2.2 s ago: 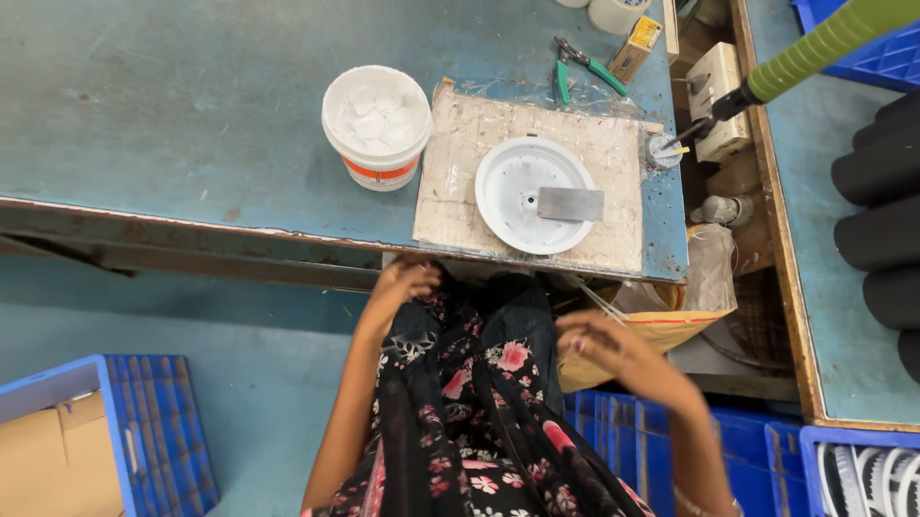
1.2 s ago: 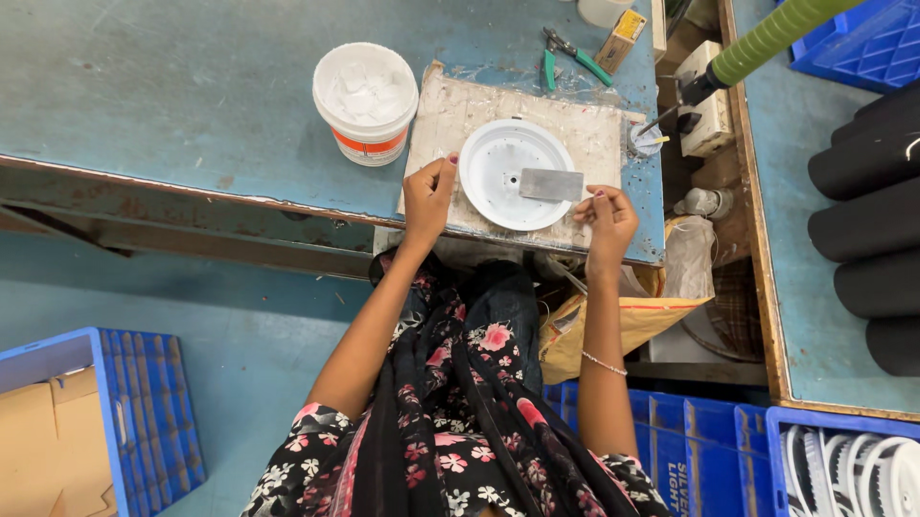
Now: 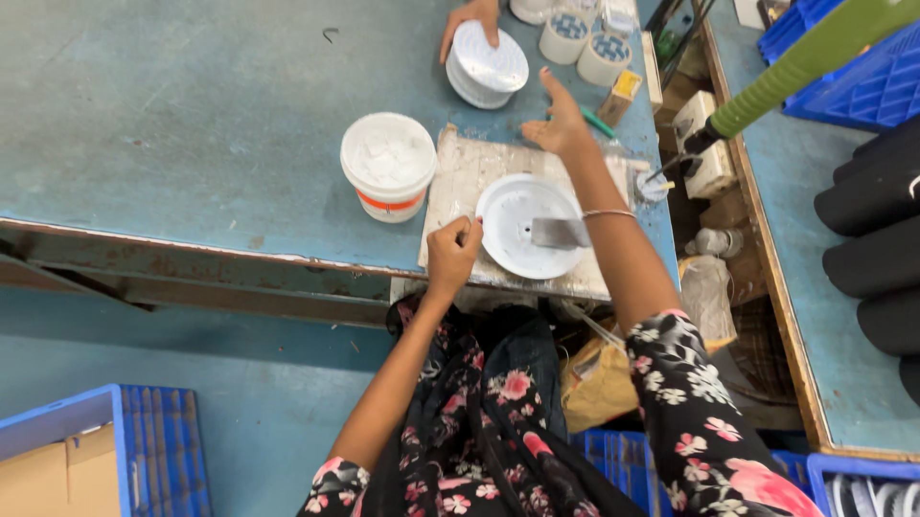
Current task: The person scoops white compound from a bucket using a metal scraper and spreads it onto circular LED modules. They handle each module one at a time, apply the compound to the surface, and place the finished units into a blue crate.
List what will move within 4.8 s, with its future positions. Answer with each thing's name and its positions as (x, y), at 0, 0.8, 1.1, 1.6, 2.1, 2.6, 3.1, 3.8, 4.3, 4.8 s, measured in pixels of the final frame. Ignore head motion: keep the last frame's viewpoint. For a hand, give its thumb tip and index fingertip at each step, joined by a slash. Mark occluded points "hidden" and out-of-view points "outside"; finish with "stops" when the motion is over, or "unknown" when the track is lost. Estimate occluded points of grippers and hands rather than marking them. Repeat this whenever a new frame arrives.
round white lamp housing: (530, 227) (530, 227) (530, 227) (530, 227) (530, 227) (530, 227) (530, 227) (530, 227) (530, 227) (525, 250)
stack of round LED boards: (486, 65) (486, 65) (483, 68) (479, 80) (512, 110) (515, 114) (521, 114) (516, 131) (514, 134) hidden
left hand: (479, 222)/(464, 244) (485, 226)/(472, 251) (487, 232)/(474, 256) (486, 238)/(474, 262) (484, 231)/(471, 254) (482, 227)/(468, 250) (486, 226)/(473, 249) (485, 192)/(474, 186) (510, 141)/(475, 123) (486, 243)/(469, 232)
right hand: (544, 53)/(542, 102) (496, 18)/(522, 45) (452, 17)/(482, 23) (427, 41)/(443, 45) (456, 66)/(482, 81) (476, 87)/(497, 96) (493, 109)/(506, 79) (523, 129)/(525, 60) (511, 145)/(512, 67) unknown

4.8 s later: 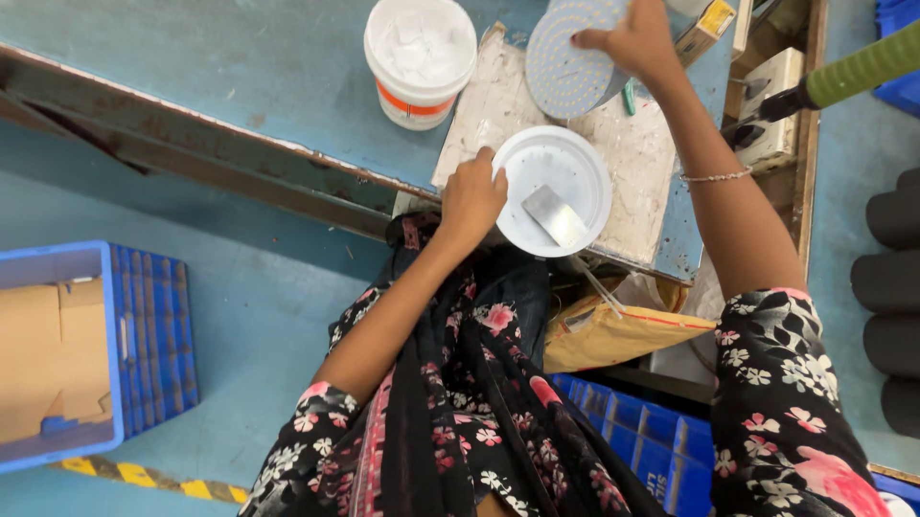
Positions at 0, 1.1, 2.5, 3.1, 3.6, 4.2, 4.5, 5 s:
round white lamp housing: (549, 191) (561, 144) stops
left hand: (506, 174)/(491, 158) (413, 270)/(421, 259) (409, 148)/(412, 141) (399, 147)/(407, 140) (412, 150)/(424, 145) (425, 172)/(441, 176) (436, 267)/(445, 284) (443, 424)/(437, 412)

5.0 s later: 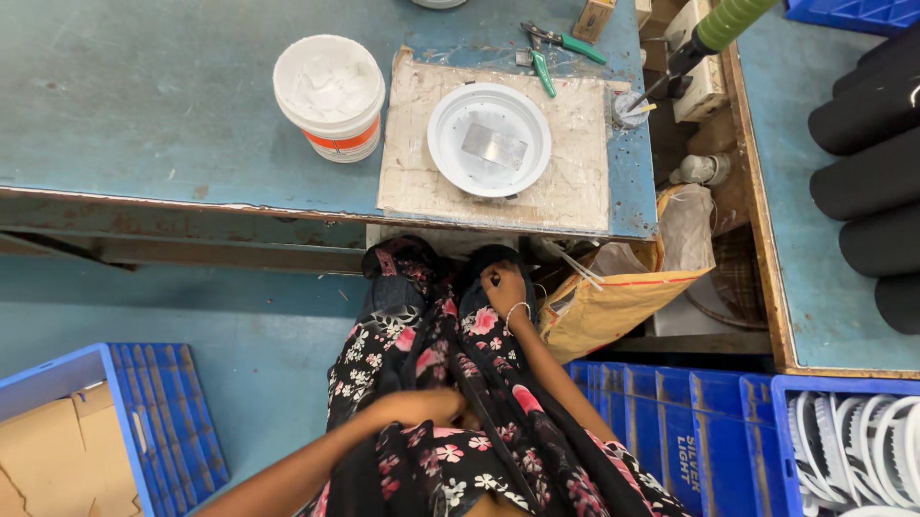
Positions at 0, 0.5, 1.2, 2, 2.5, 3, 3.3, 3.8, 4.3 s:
stack of round LED boards: (438, 3) (438, 3) (438, 3) outside outside (441, 5) (435, 6) outside (475, 8)
left hand: (464, 438)/(458, 429) (453, 439)/(466, 439) (444, 426)/(467, 419) unknown
right hand: (479, 270)/(478, 268) (471, 291)/(466, 289) (486, 11)/(478, 23) outside outside outside outside outside outside

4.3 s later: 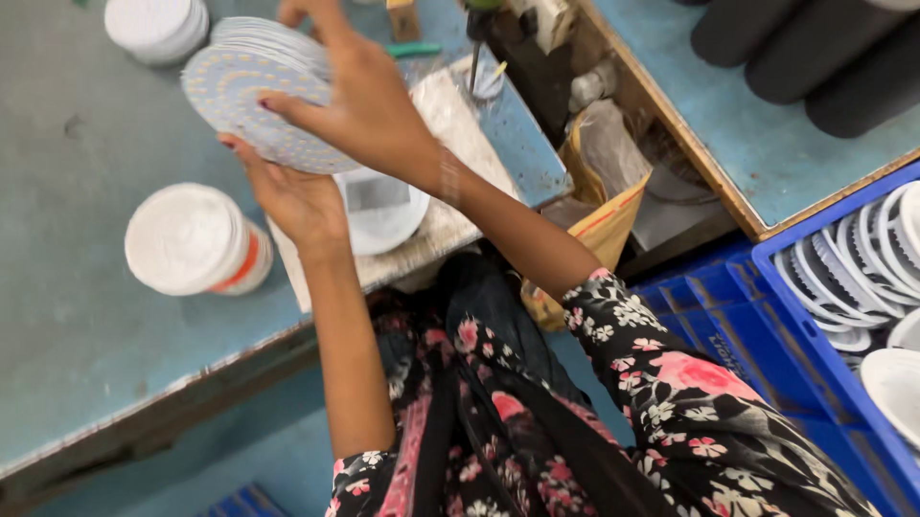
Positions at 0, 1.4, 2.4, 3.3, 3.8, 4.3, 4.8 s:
stack of round LED boards: (266, 98) (315, 344) hidden (291, 337) stops
stack of round LED boards: (155, 24) (155, 24) (155, 24) (155, 24) (243, 39) (250, 52) (328, 80)
left hand: (226, 142)/(238, 91) (313, 328)/(297, 344) (252, 317)/(251, 339) (284, 331)/(287, 329) (358, 231)/(362, 225) (361, 237)/(360, 239) (373, 234)/(372, 235)
right hand: (250, 97)/(277, 8) (471, 271)/(467, 265) (489, 275)/(485, 274) (499, 339)/(481, 335) (251, 26)/outside (194, 52)/(207, 40) (285, 75)/(303, 59)

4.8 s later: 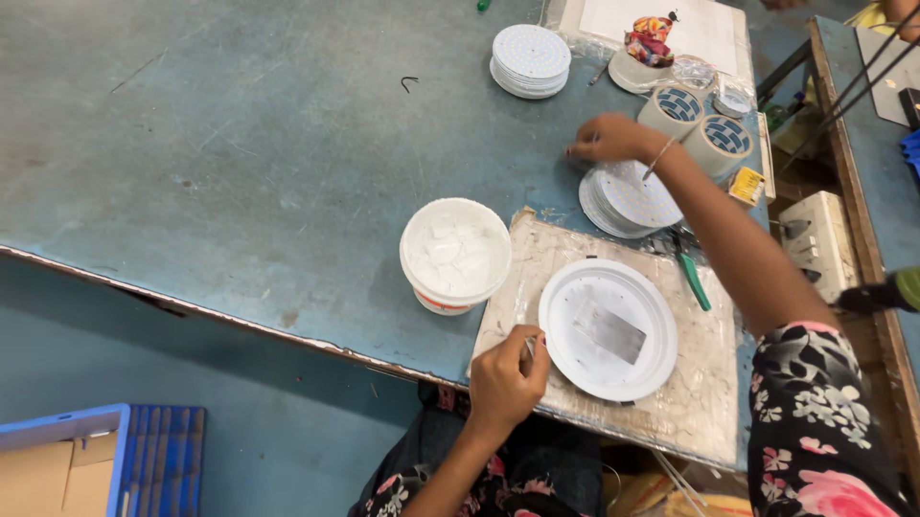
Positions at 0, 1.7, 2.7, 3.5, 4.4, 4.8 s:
flat metal scraper: (611, 333) (611, 333) (626, 308) (843, 512) (693, 357) (691, 353)
left hand: (542, 339)/(540, 338) (521, 303)/(512, 295) (520, 274)/(508, 285) (510, 274)/(497, 288) (484, 305)/(469, 301) (503, 304)/(488, 291)
right hand: (560, 155)/(578, 153) (622, 199)/(629, 185) (593, 301)/(606, 272) (803, 489)/(797, 479) (657, 344)/(652, 350) (665, 343)/(660, 342)

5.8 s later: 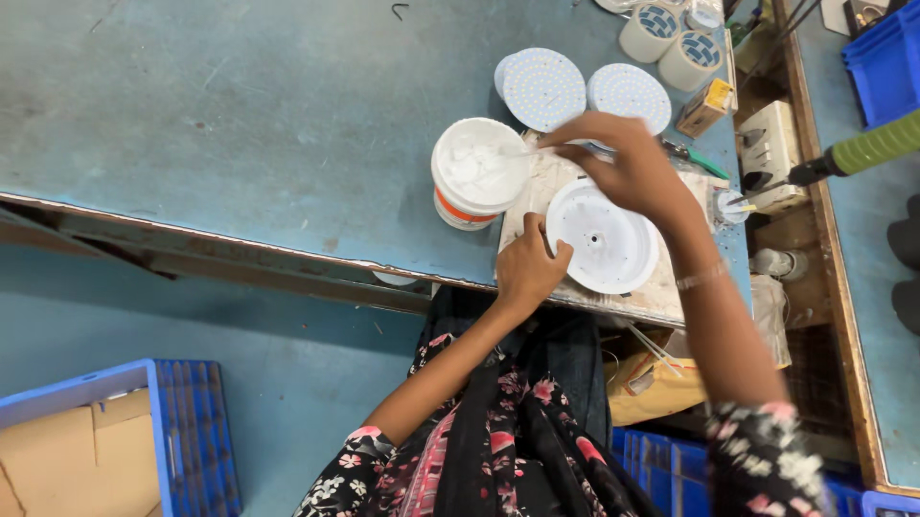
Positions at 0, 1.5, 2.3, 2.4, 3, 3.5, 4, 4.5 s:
flat metal scraper: (529, 152) (483, 110) (577, 219) (577, 222) (600, 187) (468, 164) (454, 155) (456, 143)
left hand: (563, 241)/(542, 226) (542, 218)/(530, 227) (527, 209)/(521, 227) (526, 210)/(520, 228) (527, 208)/(520, 227) stops
right hand: (572, 161)/(561, 148) (481, 115)/(493, 92) (598, 237)/(588, 206) (588, 244)/(576, 216) (601, 191)/(591, 176) (467, 167)/(459, 156) (452, 152)/(450, 122) (456, 136)/(469, 112)

